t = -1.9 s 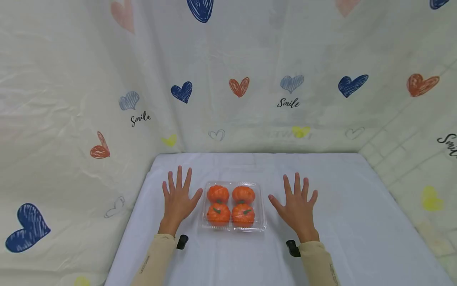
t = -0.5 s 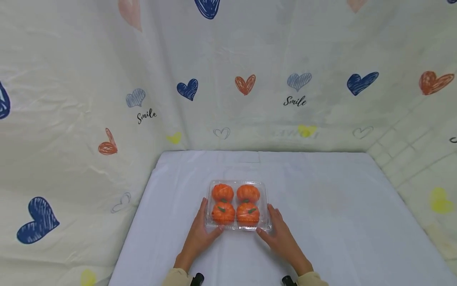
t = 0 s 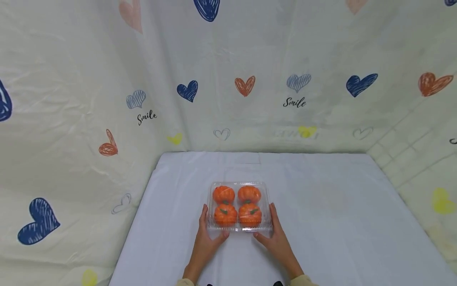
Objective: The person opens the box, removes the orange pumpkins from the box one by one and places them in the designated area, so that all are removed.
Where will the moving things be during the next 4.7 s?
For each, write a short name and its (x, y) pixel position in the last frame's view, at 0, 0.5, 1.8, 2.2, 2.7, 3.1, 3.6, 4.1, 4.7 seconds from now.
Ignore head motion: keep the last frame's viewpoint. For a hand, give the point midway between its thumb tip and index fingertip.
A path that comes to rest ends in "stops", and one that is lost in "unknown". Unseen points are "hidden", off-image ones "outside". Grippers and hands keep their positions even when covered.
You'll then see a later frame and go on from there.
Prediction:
clear plastic clamshell box: (239, 207) (238, 206) (237, 203) (237, 204) (238, 204) (237, 203) (237, 197) stops
right hand: (268, 219) (267, 218) (262, 219) (266, 216) (274, 218) (276, 208) (274, 166) (270, 156) (271, 169)

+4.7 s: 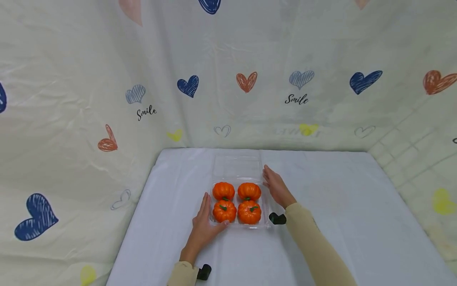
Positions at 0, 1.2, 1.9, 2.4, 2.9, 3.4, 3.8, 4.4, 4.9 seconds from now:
small orange pumpkin: (249, 191) (248, 191) (250, 188) (259, 186) (272, 184) (283, 192) (285, 196) stops
right hand: (272, 166) (252, 191) (257, 185) (269, 180) (286, 179) (297, 188) (300, 191) (305, 187) (302, 180)

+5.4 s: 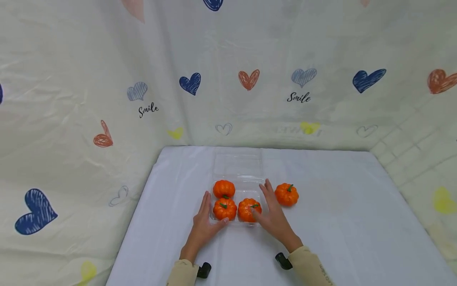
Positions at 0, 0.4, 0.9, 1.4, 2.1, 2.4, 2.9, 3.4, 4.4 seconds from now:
small orange pumpkin: (249, 210) (248, 210) (248, 210) (248, 208) (258, 204) (270, 206) (284, 210) (290, 216) (290, 219)
right hand: (261, 197) (250, 209) (249, 210) (250, 207) (261, 203) (271, 203) (287, 206) (293, 212) (294, 215)

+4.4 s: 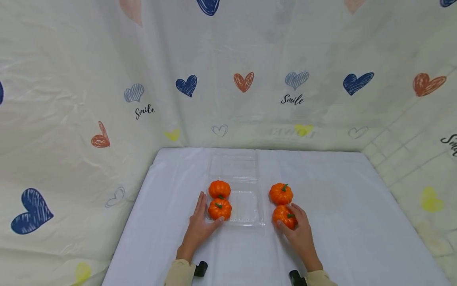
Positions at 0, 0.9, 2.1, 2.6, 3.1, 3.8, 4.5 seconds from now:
small orange pumpkin: (219, 190) (219, 190) (219, 190) (218, 189) (219, 189) (224, 187) (235, 185)
right hand: (288, 214) (282, 191) (223, 186) (223, 192) (223, 190) (232, 183) (249, 179)

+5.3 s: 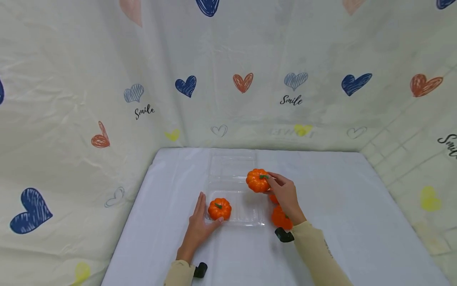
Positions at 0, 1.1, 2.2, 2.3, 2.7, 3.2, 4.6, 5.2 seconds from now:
small orange pumpkin: (258, 180) (304, 188) (305, 197) stops
right hand: (273, 175) (323, 184) (323, 197) (323, 198) (326, 198) (336, 192) (243, 192) (227, 202)

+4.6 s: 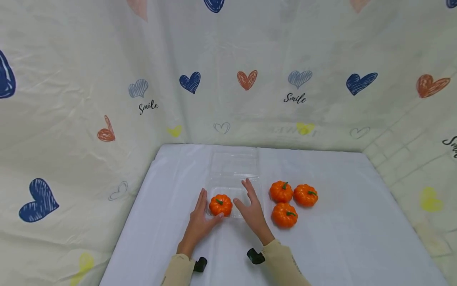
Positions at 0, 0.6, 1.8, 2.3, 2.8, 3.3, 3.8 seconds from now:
small orange pumpkin: (221, 205) (221, 205) (225, 193) (238, 191) (261, 191) (286, 197) (307, 207)
right hand: (244, 189) (228, 199) (235, 189) (249, 187) (272, 188) (302, 195) (321, 206)

